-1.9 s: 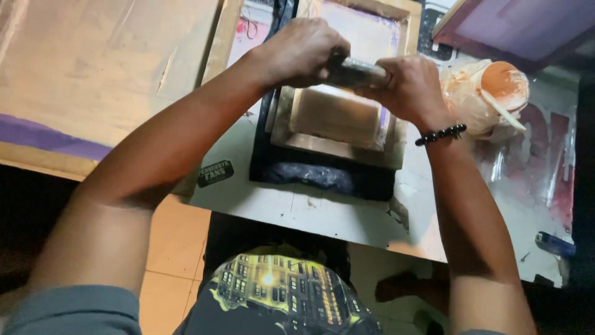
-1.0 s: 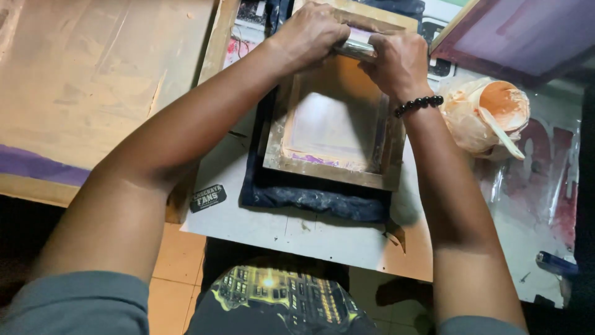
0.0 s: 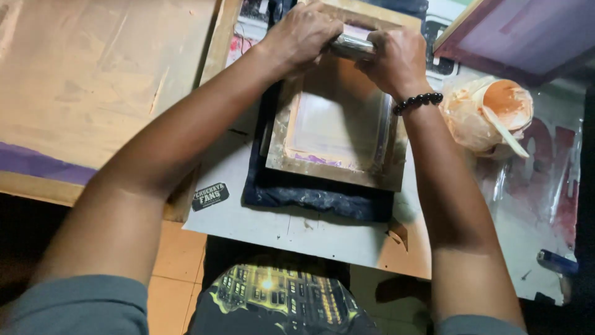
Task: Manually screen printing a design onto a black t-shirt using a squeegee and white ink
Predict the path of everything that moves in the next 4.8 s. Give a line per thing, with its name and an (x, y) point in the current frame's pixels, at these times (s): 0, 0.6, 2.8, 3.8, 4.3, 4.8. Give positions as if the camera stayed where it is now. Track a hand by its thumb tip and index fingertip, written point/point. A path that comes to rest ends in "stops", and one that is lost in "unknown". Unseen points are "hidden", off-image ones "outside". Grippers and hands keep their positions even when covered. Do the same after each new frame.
squeegee with metal handle: (352, 48) (358, 88) (364, 40) (362, 31) (346, 66) (337, 147)
left hand: (315, 44)/(343, 34) (322, 77)/(329, 77) (332, 35)/(339, 29) (329, 25)/(339, 20) (310, 60)/(318, 54) (304, 134)/(309, 127)
right hand: (357, 62)/(366, 54) (364, 101)/(376, 98) (372, 58)/(389, 46) (364, 50)/(383, 42) (352, 79)/(372, 75) (346, 142)/(364, 144)

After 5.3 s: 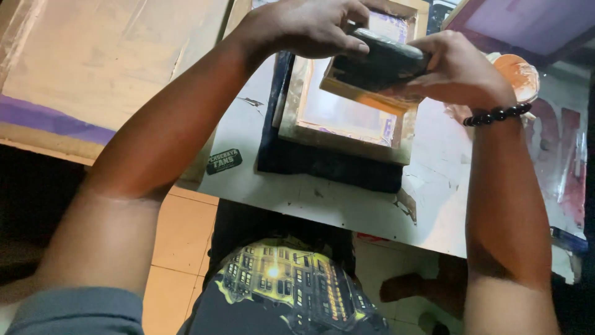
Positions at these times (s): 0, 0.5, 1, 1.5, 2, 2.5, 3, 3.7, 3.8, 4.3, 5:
squeegee with metal handle: (374, 67) (359, 122) (374, 114) stops
left hand: (363, 54)/(363, 42) (330, 136)/(330, 124) (294, 129)/(272, 105) (297, 133)/(282, 116) (293, 120)/(280, 115) (290, 106)/(277, 108) (290, 106)/(276, 109) (290, 112)/(277, 110) (288, 113)/(276, 109) (291, 115)/(283, 107) (286, 155)/(280, 109)
right hand: (386, 97)/(394, 81) (372, 153)/(371, 127) (418, 155)/(419, 143) (407, 182)/(410, 149) (411, 185)/(424, 151) (323, 212)/(323, 204) (387, 193)/(387, 183) (418, 161)/(426, 161) (413, 160)/(422, 157) (411, 156)/(416, 155) (387, 174)/(405, 157)

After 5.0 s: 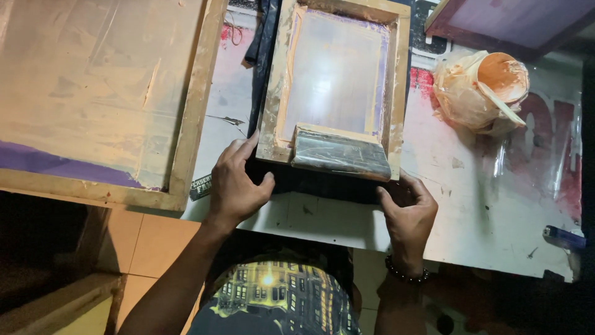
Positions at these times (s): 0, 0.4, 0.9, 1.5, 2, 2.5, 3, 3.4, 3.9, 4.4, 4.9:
squeegee with metal handle: (339, 154) (339, 154) (339, 154) (339, 154) (339, 154) (339, 154) (334, 170) (347, 126) (351, 46) (350, 45) (338, 56)
small wooden screen printing frame: (335, 82) (334, 83) (328, 118) (337, 102) (332, 95) stops
black t-shirt: (330, 96) (330, 96) (325, 118) (326, 112) stops
left hand: (269, 176)/(258, 130) (258, 177)/(257, 132) (267, 218)/(248, 172) (262, 184)/(253, 161) (267, 168)/(255, 152) (271, 176)/(255, 157) (314, 181)/(330, 171) (324, 119)/(322, 111) (326, 41)/(329, 42) (316, 42)/(326, 44) (305, 61)/(317, 50)
right hand: (375, 188)/(392, 169) (373, 197)/(389, 174) (381, 230)/(389, 212) (403, 207)/(408, 199) (387, 190)/(395, 186) (388, 196)/(398, 187) (349, 198)/(341, 173) (376, 137)/(372, 123) (371, 60)/(370, 49) (377, 58)/(375, 54) (343, 70)/(352, 59)

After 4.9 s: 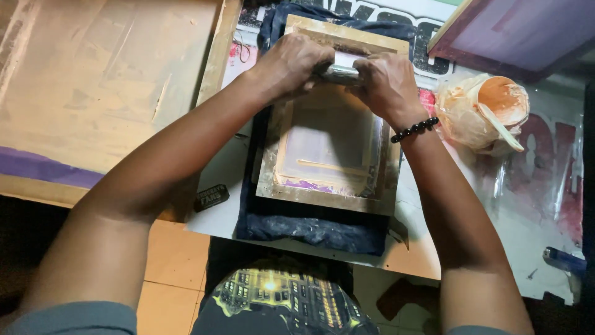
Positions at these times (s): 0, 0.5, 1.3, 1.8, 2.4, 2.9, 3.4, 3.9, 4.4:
squeegee with metal handle: (340, 74) (331, 181) (332, 102) (344, 63) (334, 148) (338, 101) (344, 59) (336, 144) (342, 68)
left hand: (309, 77)/(321, 67) (320, 168)/(317, 163) (315, 100)/(322, 98) (307, 65)/(333, 46) (308, 139)/(311, 133) (309, 95)/(321, 93) (304, 61)/(324, 50) (301, 145)/(310, 135) (299, 61)/(330, 47)
right hand: (346, 86)/(355, 76) (351, 176)/(359, 171) (360, 104)/(358, 106) (351, 78)/(355, 57) (354, 144)/(350, 141) (360, 104)/(353, 92) (366, 78)/(365, 68) (354, 144)/(350, 140) (345, 80)/(364, 66)

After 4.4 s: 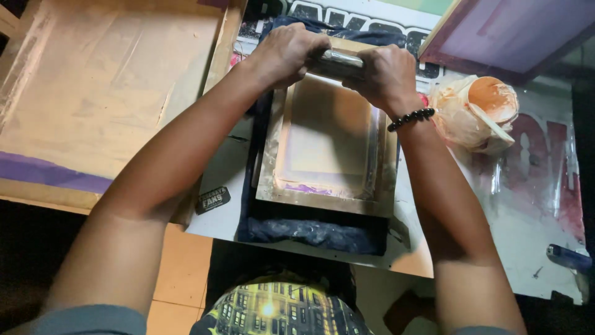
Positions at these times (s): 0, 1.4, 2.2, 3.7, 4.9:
squeegee with metal handle: (337, 64) (346, 91) (336, 73) (339, 67) (342, 113)
left hand: (297, 65)/(326, 51) (316, 87)/(324, 87) (302, 82)/(317, 70) (306, 70)/(320, 60) (303, 106)/(313, 108)
right hand: (342, 83)/(359, 69) (356, 99)/(357, 91) (344, 85)/(347, 72) (345, 81)/(349, 64) (375, 125)/(372, 123)

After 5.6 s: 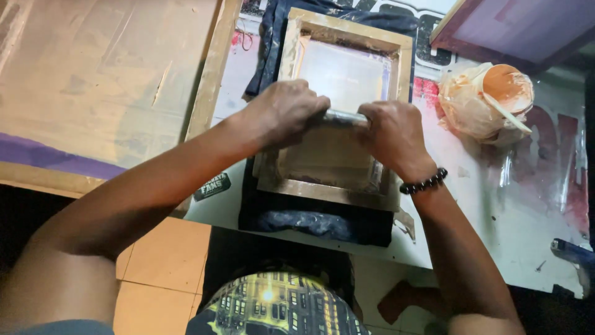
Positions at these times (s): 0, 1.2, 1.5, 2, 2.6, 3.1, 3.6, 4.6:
squeegee with metal handle: (342, 120) (352, 58) (346, 135) (346, 78) (351, 47) (342, 151) (344, 96) (340, 157)
left hand: (307, 124)/(317, 113) (316, 64)/(324, 56) (304, 138)/(314, 126) (314, 75)/(324, 73) (312, 39)/(327, 43) (311, 146)/(315, 135) (321, 90)/(316, 97) (294, 155)/(312, 140)
right hand: (356, 130)/(363, 125) (354, 72)/(362, 57) (364, 149)/(365, 137) (371, 83)/(363, 78) (375, 60)/(375, 54) (361, 165)/(363, 146) (372, 109)/(364, 104) (362, 166)/(360, 150)

